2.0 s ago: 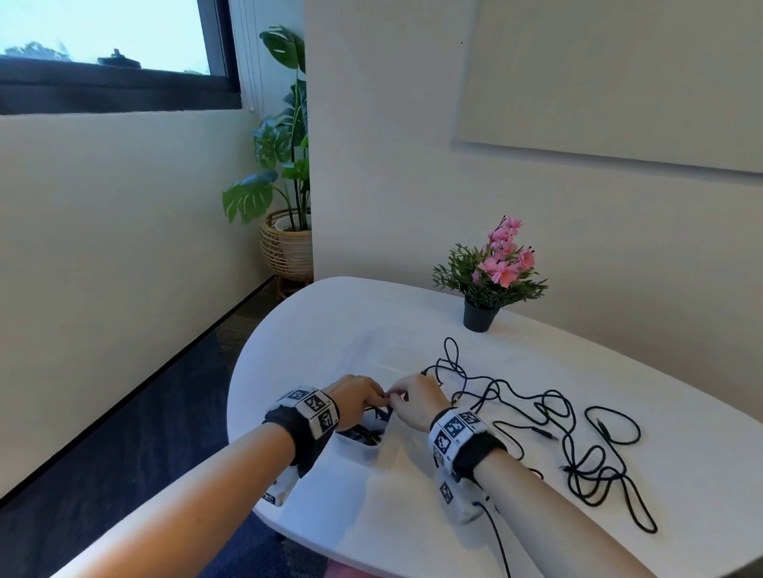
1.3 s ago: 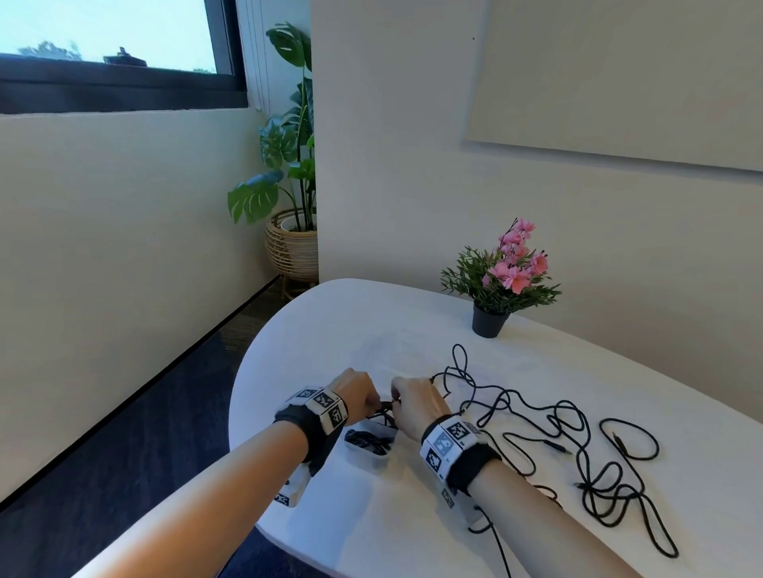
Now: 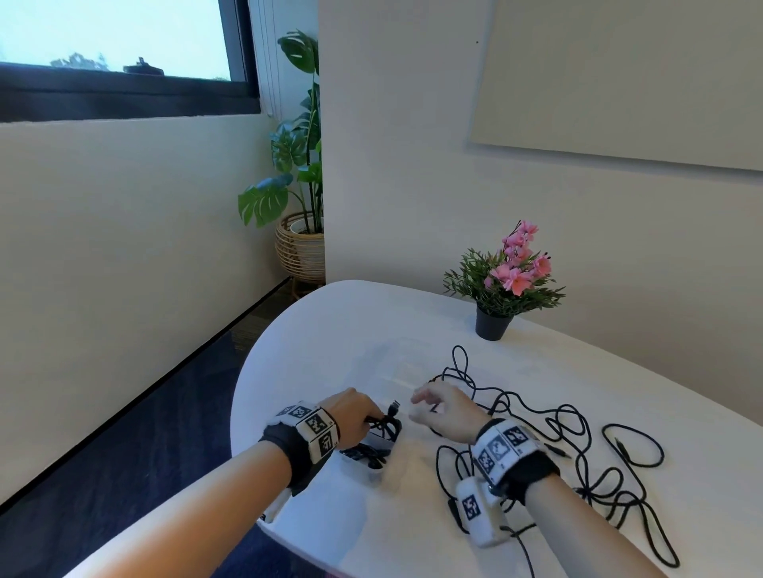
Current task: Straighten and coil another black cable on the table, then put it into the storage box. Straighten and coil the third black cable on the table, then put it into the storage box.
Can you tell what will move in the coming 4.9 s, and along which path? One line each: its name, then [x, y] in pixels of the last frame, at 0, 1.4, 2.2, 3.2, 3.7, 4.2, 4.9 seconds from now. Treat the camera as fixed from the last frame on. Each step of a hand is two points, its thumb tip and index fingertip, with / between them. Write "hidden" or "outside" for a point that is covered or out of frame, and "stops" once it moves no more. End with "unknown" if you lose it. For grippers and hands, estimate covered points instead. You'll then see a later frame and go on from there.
small coiled black cable: [385, 424] hidden hidden hidden [363, 463] stops
long black USB cable: [455, 465] [455, 465] [467, 474] [462, 462] [483, 459] [459, 457] [419, 457]
left hand: [364, 419]/[384, 418] [370, 431]/[393, 390] [402, 438]/[402, 431] [450, 400]/[461, 436] [300, 403]/[328, 413] [291, 415]/[301, 443] [260, 391]/[260, 415]
right hand: [406, 414]/[408, 402] [468, 513]/[462, 465] [482, 506]/[474, 506] [456, 458]/[456, 463] [521, 432]/[514, 426] [508, 426]/[500, 430] [458, 479]/[445, 492]

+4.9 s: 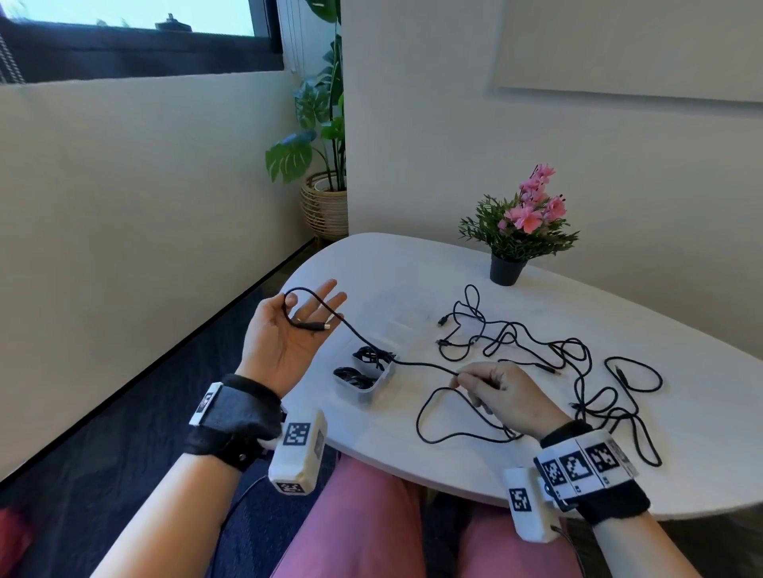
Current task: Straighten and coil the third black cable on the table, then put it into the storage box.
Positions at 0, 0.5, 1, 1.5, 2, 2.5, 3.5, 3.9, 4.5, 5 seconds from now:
long black USB cable: [429, 369] [412, 359] [417, 357] [419, 347] [414, 376] [400, 368] [416, 340] [427, 322] [393, 361] [420, 364]
left hand: [293, 294]/[294, 308] [352, 313]/[350, 326] [361, 300]/[362, 338] [369, 319]/[374, 334] [379, 323]/[397, 311] [393, 346]/[406, 341] [396, 332]/[397, 367] [386, 298]/[386, 334] [364, 294]/[387, 310] [422, 331]/[420, 365]
right hand: [460, 375]/[448, 385] [406, 358]/[397, 372] [411, 357]/[403, 375] [415, 349]/[413, 373] [420, 339]/[419, 316] [399, 335]/[396, 334] [424, 333]/[420, 333] [449, 320]/[447, 334] [393, 378]/[378, 376] [420, 359]/[419, 367]

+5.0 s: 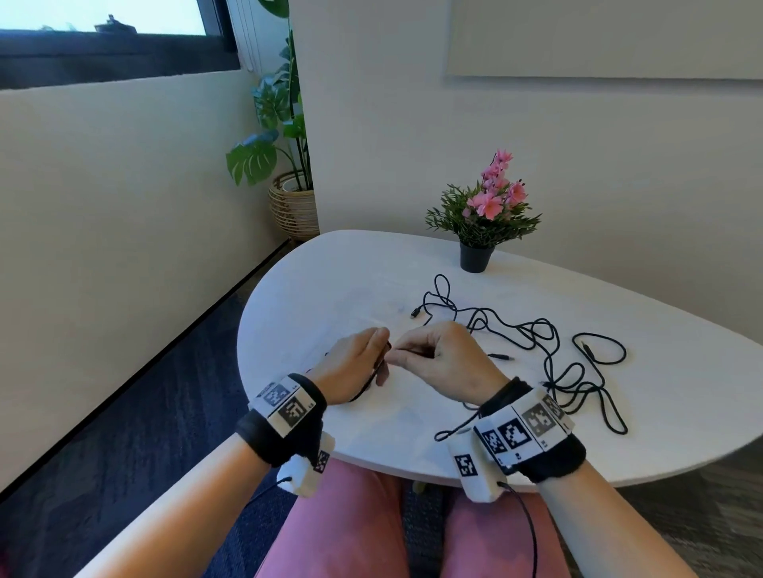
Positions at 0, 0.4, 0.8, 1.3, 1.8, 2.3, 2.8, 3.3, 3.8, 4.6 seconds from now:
long black USB cable: [386, 358] [398, 340] [385, 320] [372, 365] [408, 345] [365, 344] [376, 362] [367, 323] [371, 323] [346, 332]
left hand: [387, 325]/[388, 359] [404, 362]/[398, 380] [346, 296]/[368, 308] [344, 302]/[357, 318] [409, 347]/[405, 370] [332, 287]/[358, 295] [312, 268]/[328, 282] [254, 262]/[269, 273] [217, 268]/[231, 275] [167, 225]/[185, 234]
right hand: [384, 354]/[384, 362] [412, 340]/[421, 337] [414, 335]/[405, 344] [387, 367]/[384, 377] [427, 324]/[433, 328] [380, 364]/[362, 364] [426, 361]/[418, 357] [460, 345]/[461, 331] [530, 278]/[484, 304] [452, 324]/[457, 340]

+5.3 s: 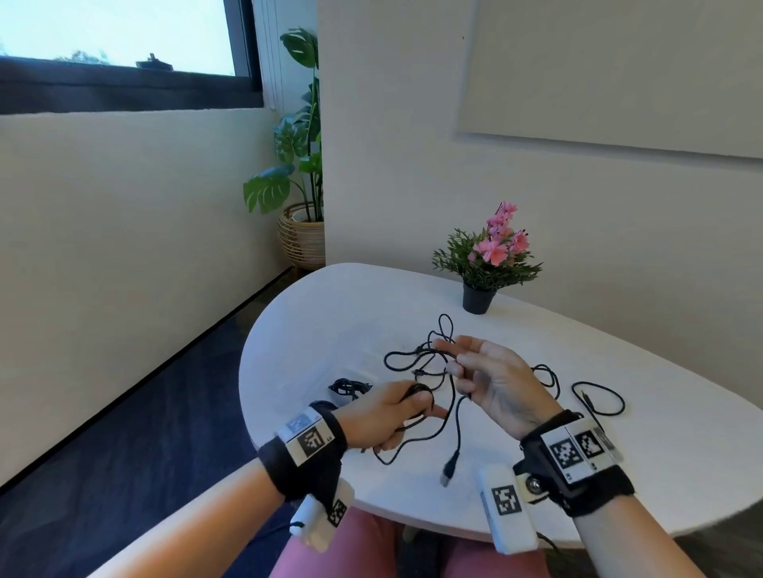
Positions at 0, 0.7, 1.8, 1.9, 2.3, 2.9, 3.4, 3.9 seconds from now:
long black USB cable: [423, 393] [376, 336] [367, 401] [361, 372] [376, 362] [400, 352] [425, 339] [394, 386]
left hand: [431, 388]/[429, 408] [336, 307]/[335, 328] [336, 307]/[349, 327] [343, 313]/[353, 328] [366, 315]/[384, 327] [391, 321]/[394, 339] [323, 310]/[333, 312] [343, 290]/[354, 296]
right hand: [456, 357]/[456, 340] [523, 359]/[507, 355] [377, 412]/[372, 413] [377, 410]/[376, 413] [415, 370]/[409, 370] [409, 349]/[409, 366] [519, 323]/[505, 327] [463, 326]/[478, 314]

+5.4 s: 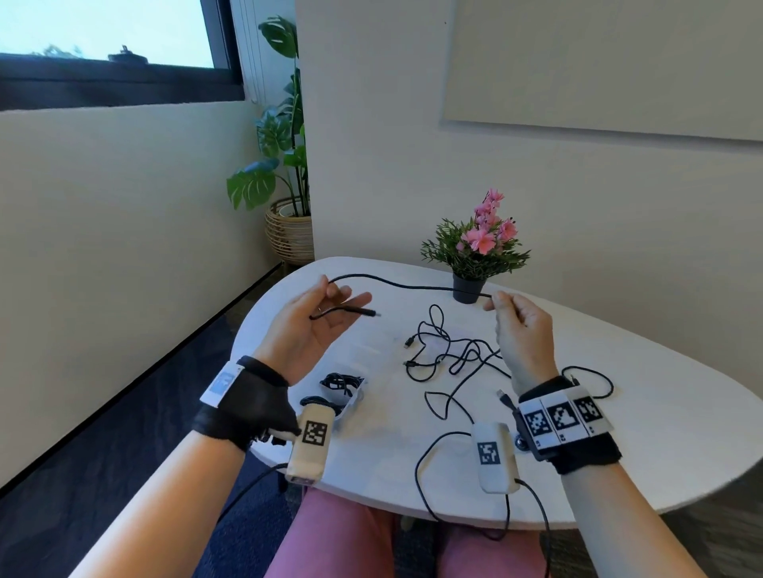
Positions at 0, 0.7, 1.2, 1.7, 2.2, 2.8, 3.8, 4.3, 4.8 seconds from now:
long black USB cable: [405, 287] [372, 346] [406, 352] [397, 312] [376, 328] [422, 346] [397, 347] [391, 320] [355, 313]
left hand: [327, 278]/[335, 295] [261, 261]/[283, 268] [387, 316]/[392, 355] [375, 278]/[384, 304] [369, 276]/[382, 289] [433, 311]/[432, 358] [398, 297]/[397, 317] [400, 290]/[406, 315] [331, 277]/[356, 289]
right hand: [498, 291]/[484, 307] [428, 385]/[426, 409] [428, 338]/[423, 352] [459, 297]/[445, 305] [380, 358]/[368, 357] [415, 323]/[430, 317] [387, 370]/[384, 374] [441, 295]/[440, 307] [400, 368]/[386, 372]

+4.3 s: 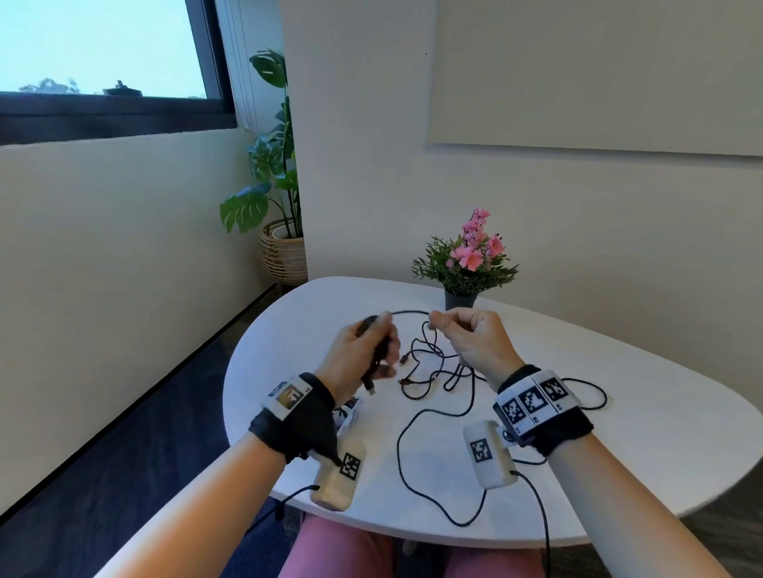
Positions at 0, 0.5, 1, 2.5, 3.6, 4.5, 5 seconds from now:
long black USB cable: [381, 340] [347, 334] [389, 370] [394, 376] [389, 375] [368, 357] [390, 402]
left hand: [390, 310]/[397, 335] [323, 299]/[347, 310] [384, 320]/[420, 380] [392, 334]/[410, 382] [381, 334]/[400, 385] [364, 321]/[377, 326] [383, 339]/[425, 393]
right hand: [430, 314]/[429, 326] [393, 387]/[379, 392] [390, 362]/[392, 356] [402, 349]/[403, 352] [391, 370]/[389, 375] [386, 411]/[380, 391] [386, 388]/[386, 385]

